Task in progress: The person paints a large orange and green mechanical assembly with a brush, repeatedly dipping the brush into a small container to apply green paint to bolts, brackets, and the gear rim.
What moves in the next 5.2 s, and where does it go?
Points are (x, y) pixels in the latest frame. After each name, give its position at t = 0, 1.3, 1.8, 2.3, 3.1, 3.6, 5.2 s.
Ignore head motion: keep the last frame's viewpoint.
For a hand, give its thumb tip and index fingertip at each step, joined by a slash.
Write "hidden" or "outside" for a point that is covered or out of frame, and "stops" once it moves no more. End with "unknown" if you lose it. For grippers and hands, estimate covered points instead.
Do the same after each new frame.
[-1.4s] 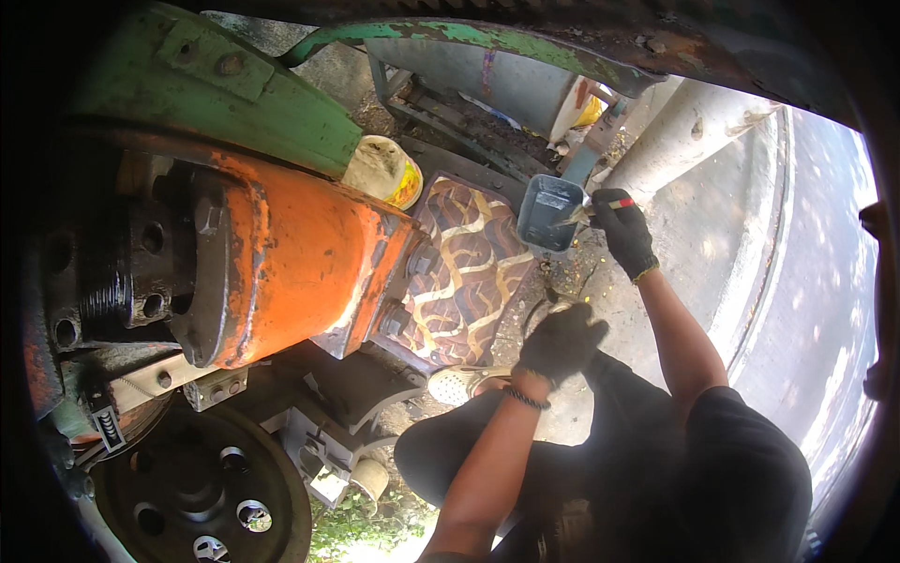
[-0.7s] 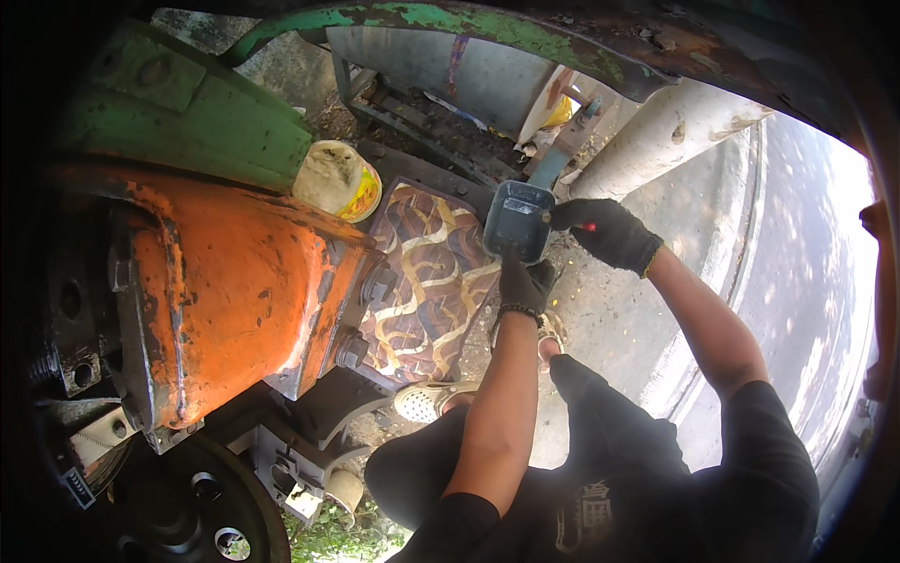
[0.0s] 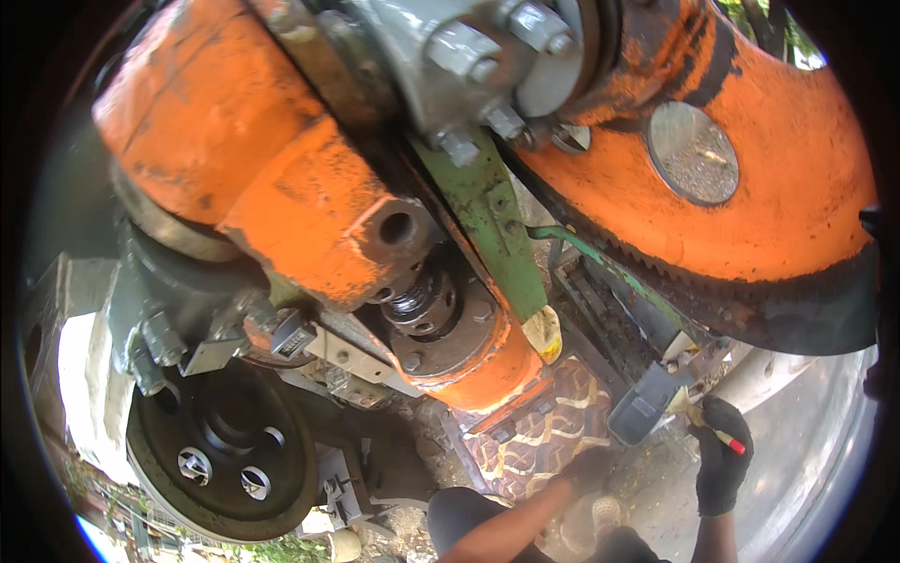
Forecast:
paintbrush with red-tipped wooden handle: (692, 412) (475, 246) (452, 222) (434, 197) (438, 131) (512, 229) (420, 198)
left hand: (616, 466)/(614, 457) (589, 481)/(581, 466) (594, 475)/(586, 466) (599, 477)/(597, 469) (607, 460)/(599, 451) (599, 458)/(596, 443) (594, 458)/(590, 443)
right hand: (699, 432)/(706, 411) (493, 310)/(440, 245) (482, 280)/(417, 215) (451, 227)/(408, 173) (463, 172)/(403, 92) (525, 306)/(457, 210) (427, 215)/(391, 186)

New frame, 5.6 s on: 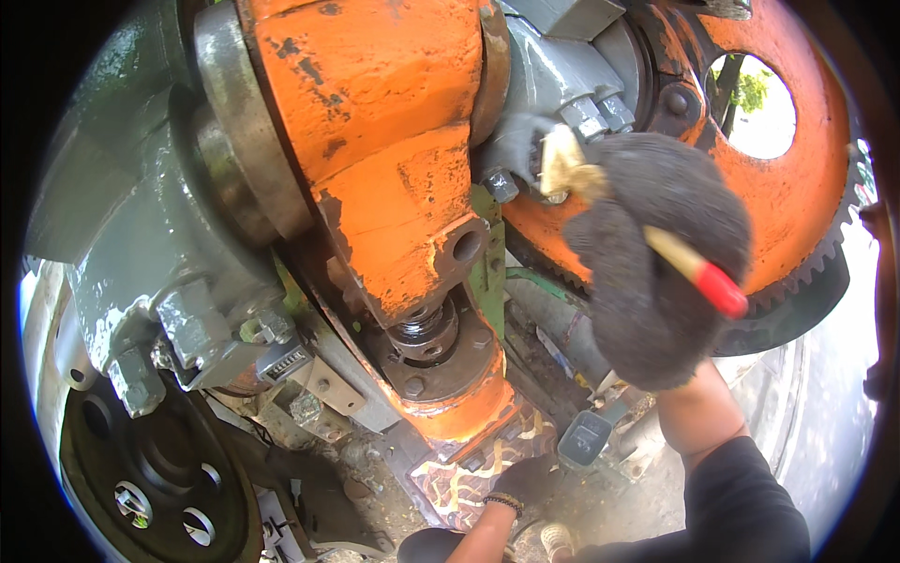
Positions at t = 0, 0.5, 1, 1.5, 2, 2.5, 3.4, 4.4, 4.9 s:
paintbrush with red-tipped wooden handle: (602, 197) (576, 193) (566, 185) (595, 159) (626, 12) (568, 215) (535, 250) (683, 122) (603, 240)
left hand: (564, 472)/(553, 461) (561, 473)/(559, 461) (555, 468)/(552, 461) (542, 461)/(545, 452) (553, 456)/(546, 446) (556, 459)/(549, 450) (539, 468)/(540, 455) (543, 460)/(542, 460) (543, 458)/(547, 443)
right hand: (578, 236)/(588, 190) (568, 204)/(567, 166) (568, 195)/(577, 151) (590, 168)/(590, 123) (627, 25)/outside (561, 222)/(565, 190) (518, 272)/(514, 237) (657, 172)/(669, 143) (600, 265)/(597, 231)

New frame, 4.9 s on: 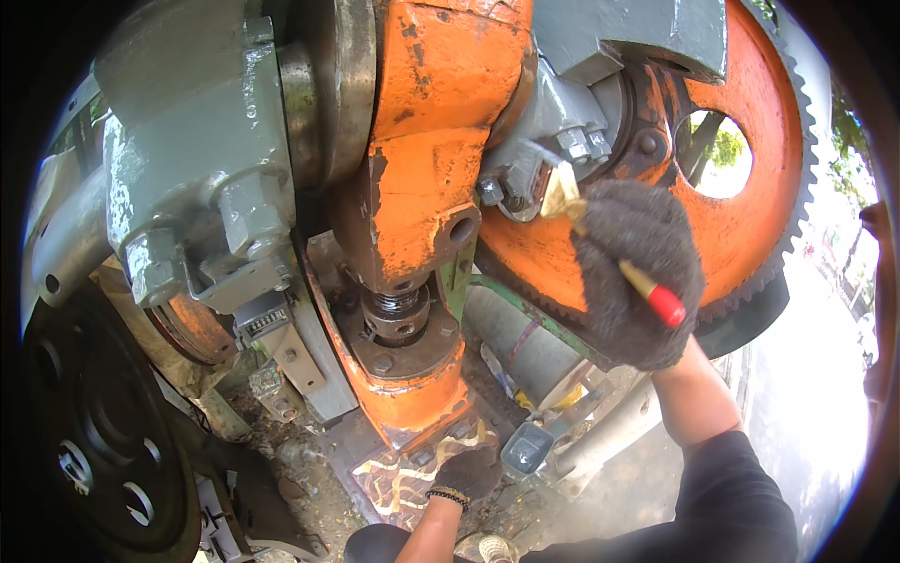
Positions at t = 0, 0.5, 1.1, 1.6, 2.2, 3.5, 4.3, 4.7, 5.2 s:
paintbrush with red-tipped wooden handle: (585, 225) (611, 190) (626, 265) (641, 470) (635, 484) (636, 464) (635, 466) (630, 473) (611, 481)
left hand: (491, 459)/(494, 446) (496, 456)/(495, 447) (489, 459)/(490, 459) (474, 474)/(466, 468) (474, 250)/(480, 250) (412, 237)/(408, 213) (525, 163)/(498, 143) (534, 227)/(505, 207) (489, 181)/(467, 167)
right hand: (579, 246)/(583, 215) (593, 226)/(595, 192) (621, 297)/(618, 272) (645, 466)/(645, 461) (637, 486)/(637, 479) (639, 465)/(639, 457) (636, 468)/(636, 458) (627, 474)/(627, 465) (613, 484)/(612, 477)

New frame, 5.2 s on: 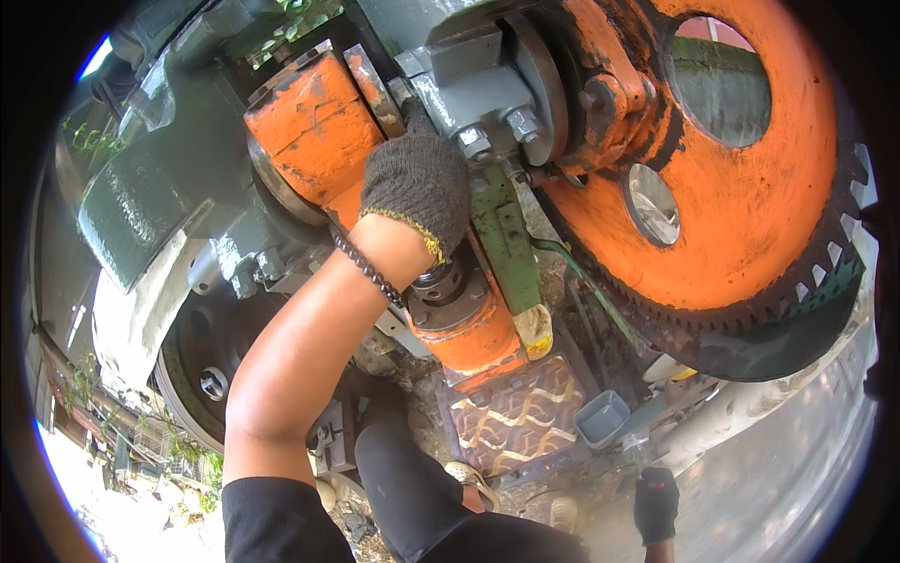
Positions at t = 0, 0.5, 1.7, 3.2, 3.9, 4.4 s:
paintbrush with red-tipped wooden handle: (643, 479) (650, 476) (639, 461) (638, 470) (649, 468) (491, 444)
left hand: (444, 187)/(433, 175) (453, 218)/(436, 158) (396, 124)/(367, 54) (377, 121)/(365, 111) (460, 316)/(449, 304) (473, 447)/(501, 442)
right hand: (644, 483)/(646, 475) (650, 476)/(652, 467) (638, 464)/(639, 457) (635, 474)/(636, 464) (645, 467)/(646, 460) (504, 466)/(502, 451)

